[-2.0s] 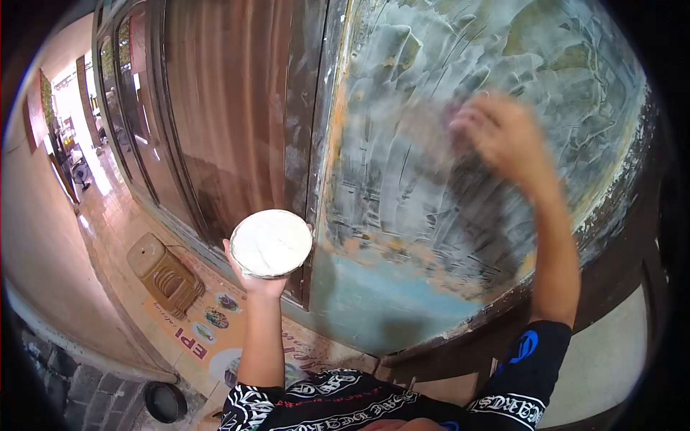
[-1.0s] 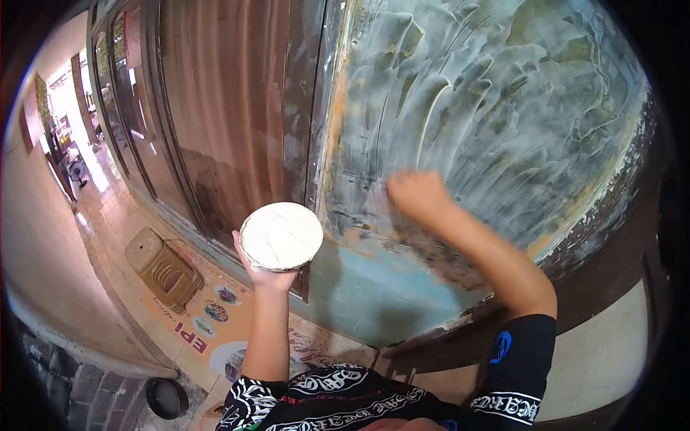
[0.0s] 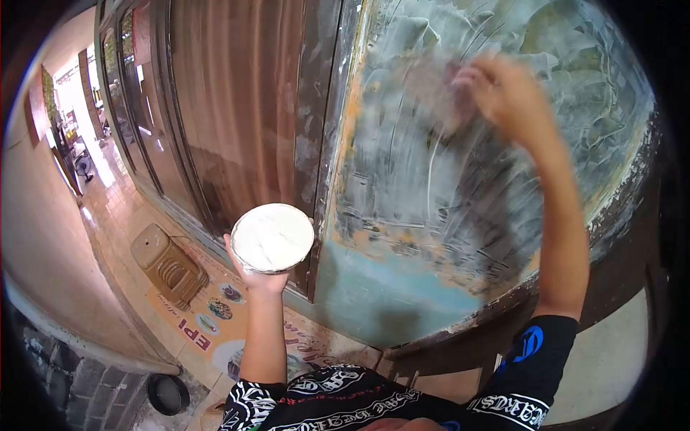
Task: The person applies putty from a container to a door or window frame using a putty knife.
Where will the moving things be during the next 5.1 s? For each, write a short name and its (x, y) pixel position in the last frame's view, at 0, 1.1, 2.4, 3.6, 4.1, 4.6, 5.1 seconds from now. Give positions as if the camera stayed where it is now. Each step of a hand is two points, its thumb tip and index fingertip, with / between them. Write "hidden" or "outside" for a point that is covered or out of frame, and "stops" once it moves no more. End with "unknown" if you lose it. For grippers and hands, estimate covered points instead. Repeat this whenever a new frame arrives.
round container of white putty: (272, 238) (301, 235) (280, 239) (282, 235) (274, 243) (265, 246) (253, 241)
flat reddish putty scraper: (440, 93) (461, 128) (434, 183) (446, 196) (475, 54) (402, 195) outside
left hand: (226, 236)/(259, 211) (251, 232)/(287, 208) (233, 236)/(267, 212) (235, 233)/(268, 209) (229, 242)/(263, 217) (219, 246)/(251, 220) (207, 243)/(238, 215)
right hand: (464, 78)/(469, 72) (486, 117)/(492, 112) (452, 176)/(456, 171) (473, 193)/(482, 183) (495, 34)/(501, 36) (415, 190)/(416, 188) outside

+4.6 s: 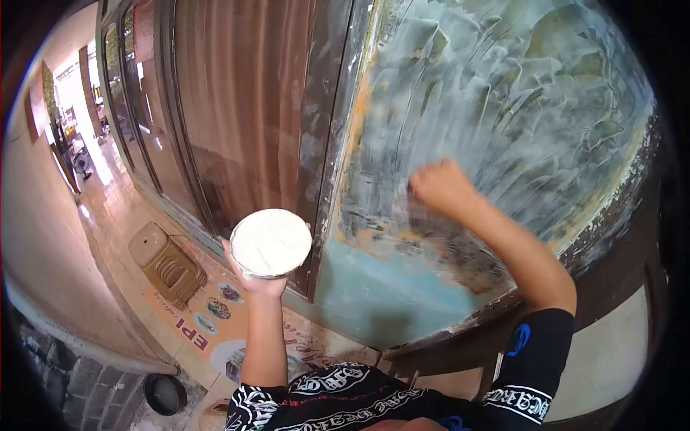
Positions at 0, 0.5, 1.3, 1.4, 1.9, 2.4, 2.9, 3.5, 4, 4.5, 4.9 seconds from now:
round container of white putty: (271, 244) (258, 238) (276, 237) (278, 238) (289, 244) (276, 252) (284, 257) (298, 301) (299, 321) (279, 303) (271, 290)
flat reddish putty scraper: (408, 194) (511, 4) (432, 102) (449, 69) (444, 138) (427, 152) (459, 38) (329, 271) (345, 267) (340, 264) (305, 282)
left hand: (224, 243)/(256, 217) (211, 239)/(243, 212) (227, 234)/(264, 209) (229, 235)/(265, 211) (239, 237)/(277, 215) (228, 246)/(264, 223) (232, 249)/(272, 226) (258, 280)/(299, 267) (265, 295)/(309, 290) (241, 283)/(283, 272) (234, 274)/(272, 261)
right hand: (420, 189)/(422, 187) outside (442, 79)/(450, 75) (468, 47)/(479, 44) (457, 115)/(463, 109) (440, 134)/(446, 126) (499, 30)/(494, 45) (347, 254)/(339, 259) (362, 262)/(354, 265) (358, 263)/(354, 267) (320, 265)/(315, 258)

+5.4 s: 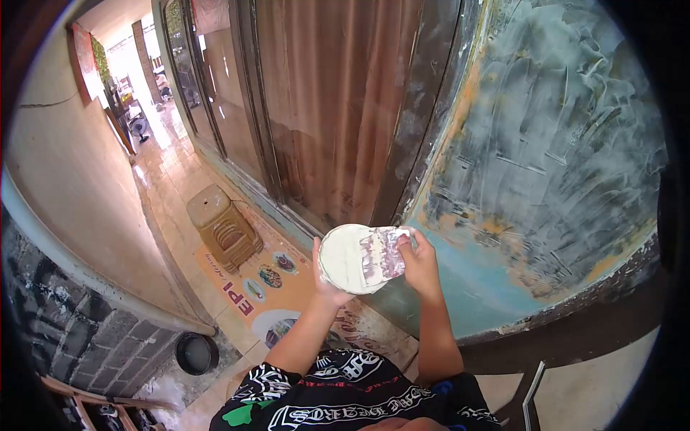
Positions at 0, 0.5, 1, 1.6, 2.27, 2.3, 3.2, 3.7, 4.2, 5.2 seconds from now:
round container of white putty: (353, 259) (355, 257) (355, 258) (355, 256) (361, 254) (362, 254) (408, 213) (399, 216) (391, 220) (369, 214)
flat reddish putty scraper: (384, 253) (385, 251) (383, 254) (389, 252) (394, 251) (393, 252) (473, 136) (485, 110) (483, 125) (476, 131)
left hand: (316, 239)/(359, 230) (318, 236)/(362, 228) (319, 236)/(363, 228) (319, 235)/(363, 227) (324, 234)/(368, 225) (324, 233)/(369, 225) (368, 189)/(411, 184) unknown
right hand: (400, 239)/(395, 233) (402, 235)/(397, 228) (401, 238)/(396, 231) (407, 234)/(401, 230) (413, 234)/(407, 227) (413, 235)/(408, 227) (489, 128)/(494, 129) (500, 99)/(505, 99) (496, 110)/(503, 111) (480, 121)/(491, 118)

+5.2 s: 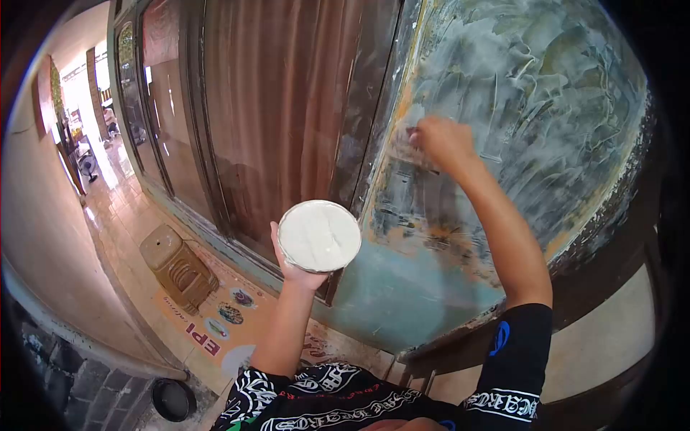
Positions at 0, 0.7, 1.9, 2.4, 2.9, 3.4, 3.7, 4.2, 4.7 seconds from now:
round container of white putty: (319, 236) (311, 247) hidden (308, 260) (315, 255) (323, 250) (334, 239) (359, 236) (368, 235)
flat reddish putty scraper: (412, 145) (430, 109) (395, 206) (387, 208) (450, 97) (472, 122) (447, 167) (538, 85) (536, 66)
left hand: (270, 225)/(312, 206) (264, 238)/(303, 218) unknown
right hand: (415, 136)/(426, 132) (440, 99)/(447, 100) (405, 201)/(415, 197) (396, 206)/(406, 203) (463, 94)/(469, 98) (488, 109)/(495, 111) (460, 160)/(469, 159) (555, 80)/(555, 83) (548, 52)/(555, 54)

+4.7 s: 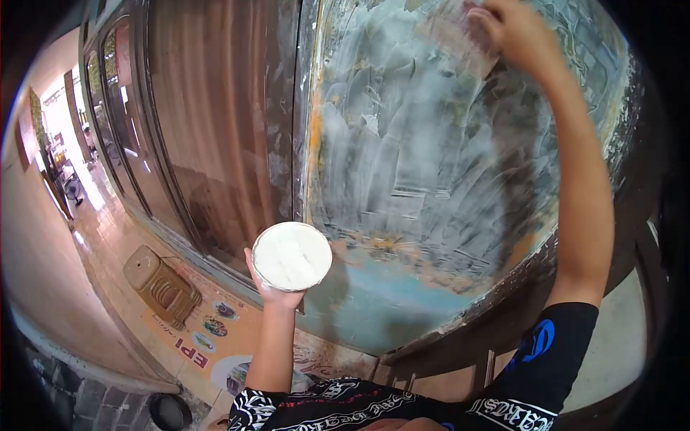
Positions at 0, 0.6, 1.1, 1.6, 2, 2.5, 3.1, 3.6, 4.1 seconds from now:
round container of white putty: (291, 256) (281, 257) (270, 257) (259, 257) (252, 257) (245, 257) (238, 258) (241, 262) (247, 267)
flat reddish putty scraper: (461, 39) (414, 128) (372, 175) (405, 27) (405, 46) (357, 129) (348, 219) (363, 50) (353, 163)
right hand: (475, 16)/(488, 18) (430, 117)/(438, 112) (382, 161)/(394, 156) (425, 4)/(428, 10) (421, 20)/(435, 22) (362, 116)/(379, 111) (357, 217)/(365, 214) (376, 33)/(385, 36) (369, 154)/(379, 154)

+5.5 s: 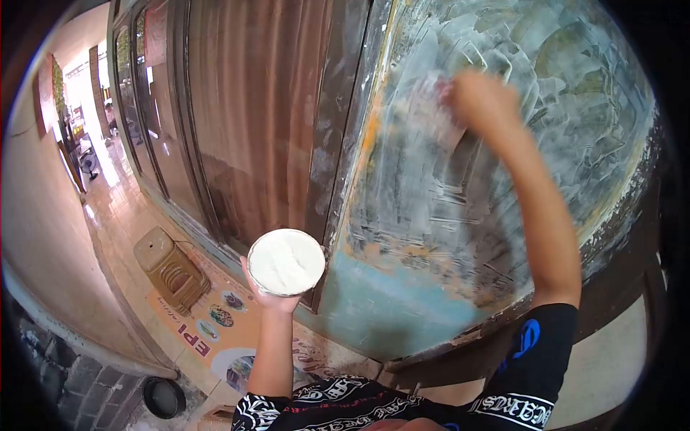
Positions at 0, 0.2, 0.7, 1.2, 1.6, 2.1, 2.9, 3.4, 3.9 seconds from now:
round container of white putty: (286, 262) (284, 262) (293, 259) (302, 260) (311, 256) (331, 253) (321, 251) (309, 248) (306, 240)
flat reddish putty scraper: (429, 108) (451, 82) (444, 118) (426, 226) (526, 77) (512, 135) (529, 78) (425, 230) (509, 73)
left hand: (241, 260)/(274, 237) (240, 258)/(273, 235) (247, 255)/(280, 232) (254, 257)/(288, 234) (264, 254)/(297, 230) (283, 249)/(317, 226) (272, 247)/(306, 224) (261, 244)/(295, 221) (258, 236)/(292, 211)
right hand: (455, 92)/(466, 95) (471, 63)/(479, 73) (465, 107)/(472, 109) (436, 230)/(437, 227) (548, 70)/(554, 77) (534, 123)/(539, 125) (550, 67)/(556, 71) (436, 234)/(439, 231) (534, 62)/(539, 68)

